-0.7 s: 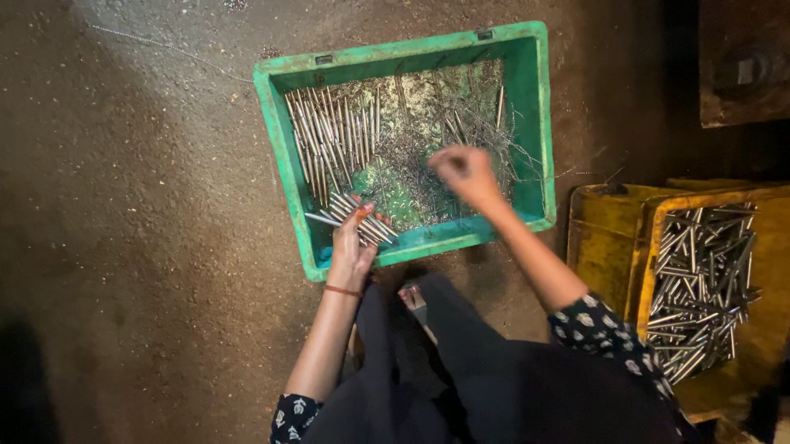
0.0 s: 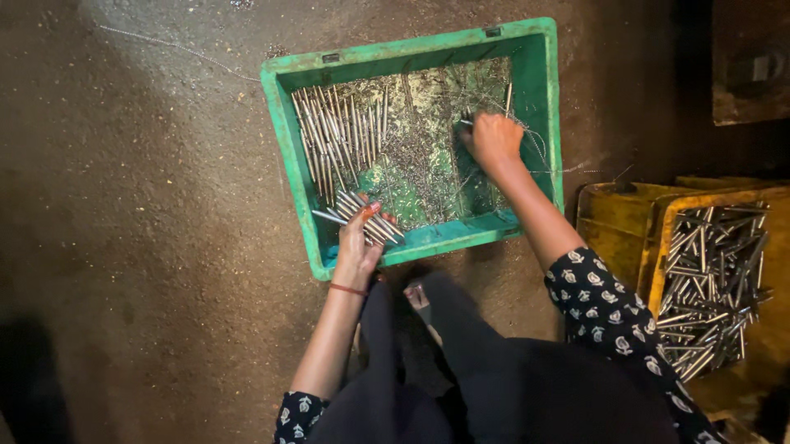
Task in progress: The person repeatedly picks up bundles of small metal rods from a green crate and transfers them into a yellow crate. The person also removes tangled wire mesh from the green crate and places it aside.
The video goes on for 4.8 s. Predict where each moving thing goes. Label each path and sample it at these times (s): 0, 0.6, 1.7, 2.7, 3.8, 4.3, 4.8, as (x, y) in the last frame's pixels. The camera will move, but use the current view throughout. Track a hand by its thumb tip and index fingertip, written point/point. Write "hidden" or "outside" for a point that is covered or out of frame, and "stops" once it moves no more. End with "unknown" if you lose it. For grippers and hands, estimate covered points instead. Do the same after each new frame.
tangled wire mesh: (496, 130) (487, 127) (490, 123) (524, 91) (512, 109) stops
small bunch of metal rods: (473, 122) (491, 134) (505, 164) (502, 122) (467, 156) (450, 210) (417, 169)
single metal rod: hidden hidden (463, 109) (463, 109) (460, 187) (407, 158) (401, 159)
right hand: (459, 128)/(482, 125) (481, 138)/(497, 136) (488, 163)/(499, 146) (492, 118)/(484, 101) (474, 150)/(468, 168) (431, 208)/(425, 202) (403, 183)/(395, 163)

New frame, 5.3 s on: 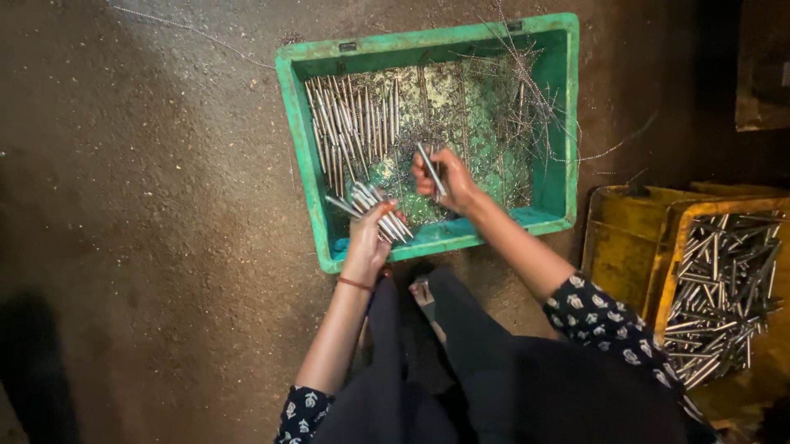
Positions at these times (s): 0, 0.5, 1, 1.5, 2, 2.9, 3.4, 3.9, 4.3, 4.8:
bundle of metal rods: (373, 212) (403, 193) (672, 250) hidden hidden hidden hidden hidden hidden hidden
small bunch of metal rods: (430, 170) (419, 183) (693, 251) hidden hidden hidden hidden hidden hidden hidden
pair of metal rods: hidden hidden hidden (592, 207) (560, 189) (556, 158) (668, 384) hidden hidden hidden
left hand: (397, 194)/(392, 189) (410, 207)/(402, 190) (662, 302)/(742, 277) (551, 87)/(589, 21) outside (264, 7)/outside (285, 9)/outside (315, 5)/outside (370, 9)/outside outside
right hand: (419, 149)/(408, 157) (429, 177)/(404, 177) (670, 248)/(651, 228) (637, 301)/(650, 293) (543, 194)/(562, 175) (538, 136)/(542, 148) (604, 377)/(607, 377) (545, 384)/(548, 385) (634, 352)/(670, 361) (576, 264)/(563, 235)

